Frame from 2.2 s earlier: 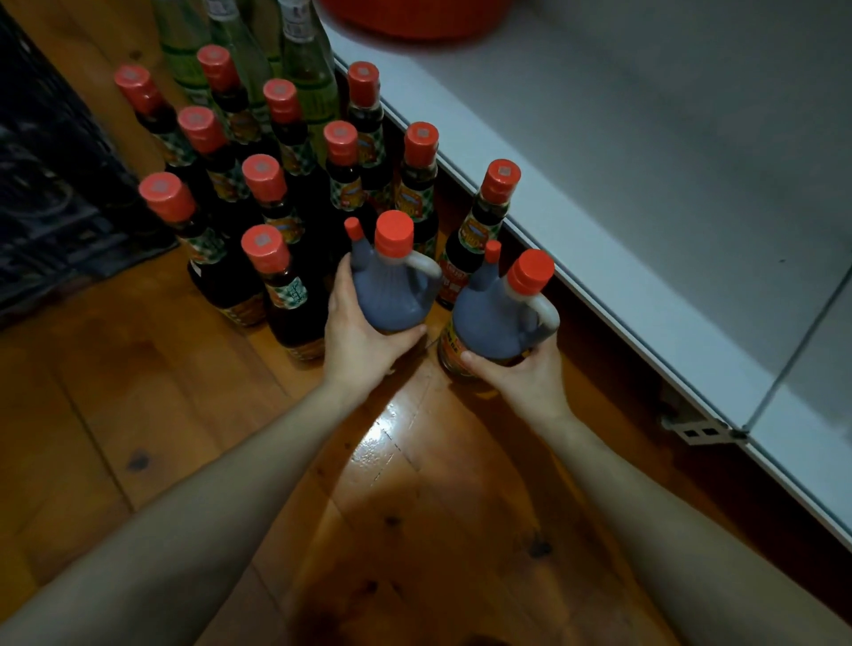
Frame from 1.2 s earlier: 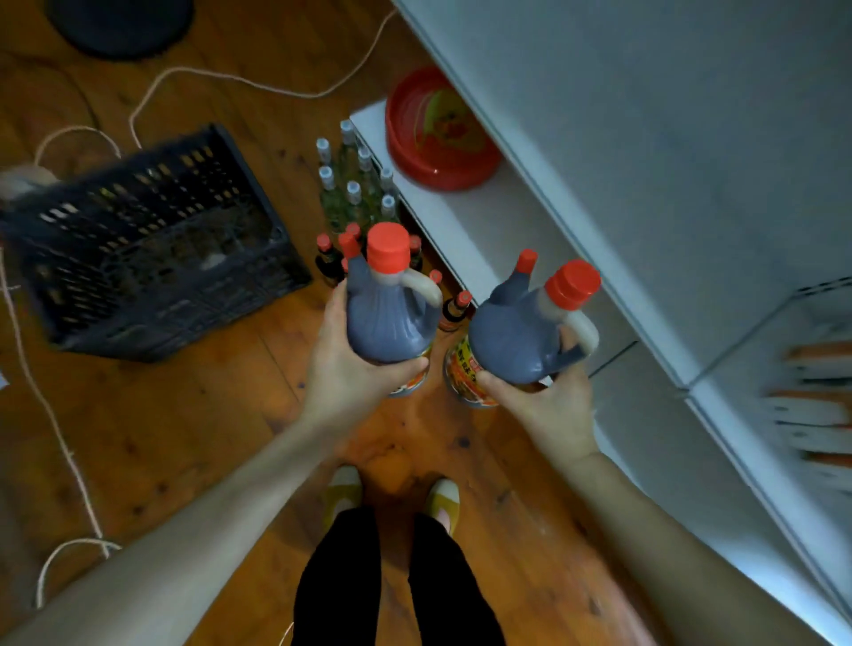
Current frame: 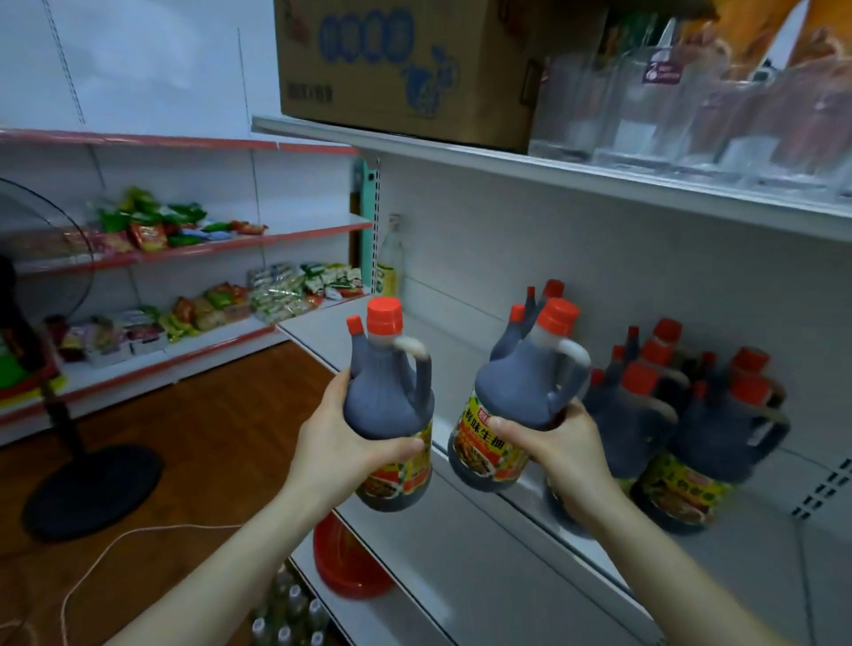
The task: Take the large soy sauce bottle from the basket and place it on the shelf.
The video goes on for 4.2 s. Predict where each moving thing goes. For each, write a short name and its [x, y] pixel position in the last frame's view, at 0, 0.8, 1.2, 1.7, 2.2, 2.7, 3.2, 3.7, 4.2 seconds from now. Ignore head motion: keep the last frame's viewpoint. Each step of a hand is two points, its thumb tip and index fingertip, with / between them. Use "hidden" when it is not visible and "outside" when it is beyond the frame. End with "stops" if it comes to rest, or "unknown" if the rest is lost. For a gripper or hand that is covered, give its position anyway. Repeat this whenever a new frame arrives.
large soy sauce jug with red cap: [390, 410] [414, 350] [434, 346] [439, 348] [450, 356] [475, 366] [470, 371] [484, 374] [485, 377]
large soy sauce jug with red cap: [514, 400] [486, 364] [498, 351] [504, 348] [508, 344] [515, 338] [493, 306] stops
left hand: [421, 443]/[369, 361] [425, 374]/[417, 322] [443, 371]/[433, 321] [451, 372]/[439, 322] [459, 383]/[452, 332] [484, 397]/[477, 346] [447, 370]/[461, 350] [462, 378]/[475, 355] [463, 371]/[481, 360]
right hand: [487, 426]/[517, 389] [472, 392]/[506, 371] [483, 382]/[517, 357] [496, 382]/[523, 357] [494, 375]/[526, 354] [505, 373]/[517, 362] [458, 407]/[481, 390] [465, 410]/[502, 395] [469, 413]/[501, 395]

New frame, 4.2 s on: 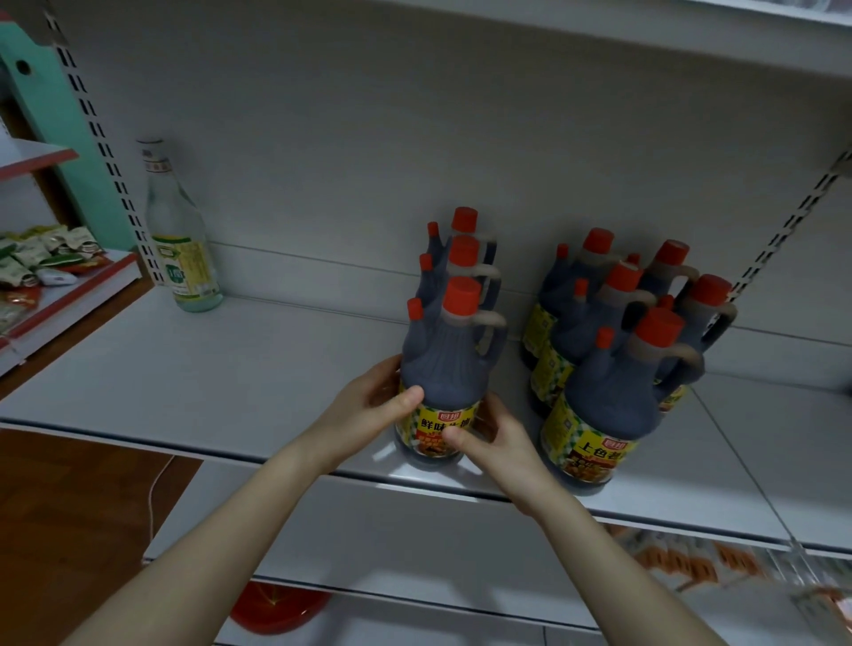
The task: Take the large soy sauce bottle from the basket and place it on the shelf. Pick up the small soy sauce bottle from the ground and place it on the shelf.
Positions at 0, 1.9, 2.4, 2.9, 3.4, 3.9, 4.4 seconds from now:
right hand: [440, 429]/[458, 382] outside unknown

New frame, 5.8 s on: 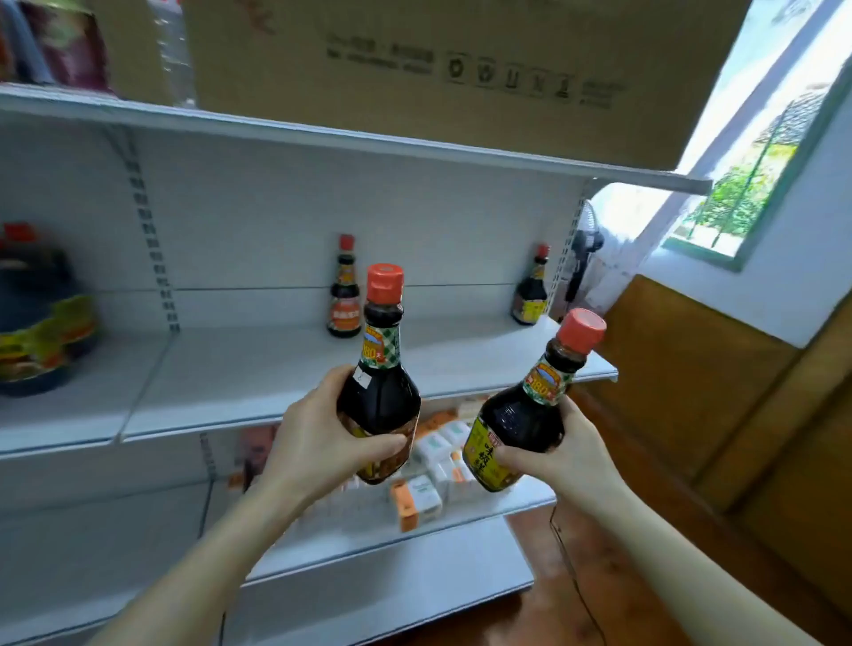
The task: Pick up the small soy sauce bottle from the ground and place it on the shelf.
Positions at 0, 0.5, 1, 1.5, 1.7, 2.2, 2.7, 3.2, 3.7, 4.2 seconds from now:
small soy sauce bottle with price sticker: [379, 389] [493, 300] [525, 308] [515, 314] [515, 316] [490, 307] [478, 297] [481, 292] stops
small soy sauce bottle with yellow label: [524, 416] [564, 322] [574, 313] [557, 316] [555, 316] [528, 305] [507, 296] stops
left hand: [405, 443]/[378, 373] [505, 331]/[490, 297] [537, 329]/[517, 312] [535, 333]/[507, 320] [536, 340]/[503, 318] [504, 331]/[478, 305] [493, 322]/[463, 298] [496, 317]/[470, 293] stops
right hand: [495, 456]/[517, 401] [543, 342]/[561, 321] [562, 331]/[568, 311] [554, 335]/[548, 314] [555, 335]/[554, 311] [526, 325]/[530, 307] [514, 315]/[517, 317] [506, 310]/[519, 318] stops

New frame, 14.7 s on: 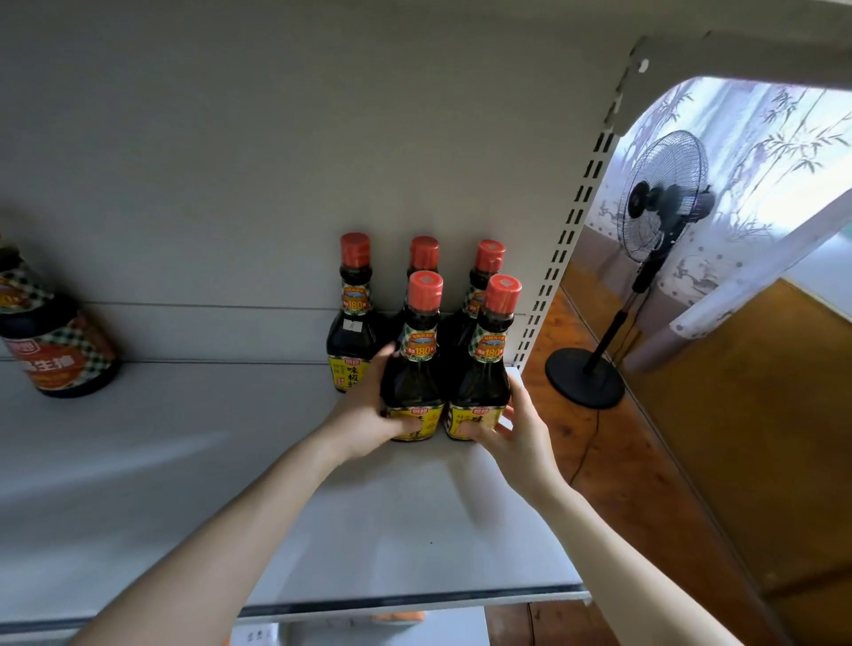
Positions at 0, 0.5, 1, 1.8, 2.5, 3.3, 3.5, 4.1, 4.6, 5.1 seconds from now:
left hand: [421, 424]/[397, 342] [422, 421]/[393, 341] [422, 416]/[389, 345] outside unknown
right hand: [465, 428]/[485, 369] [465, 427]/[479, 371] [461, 426]/[487, 368] outside unknown

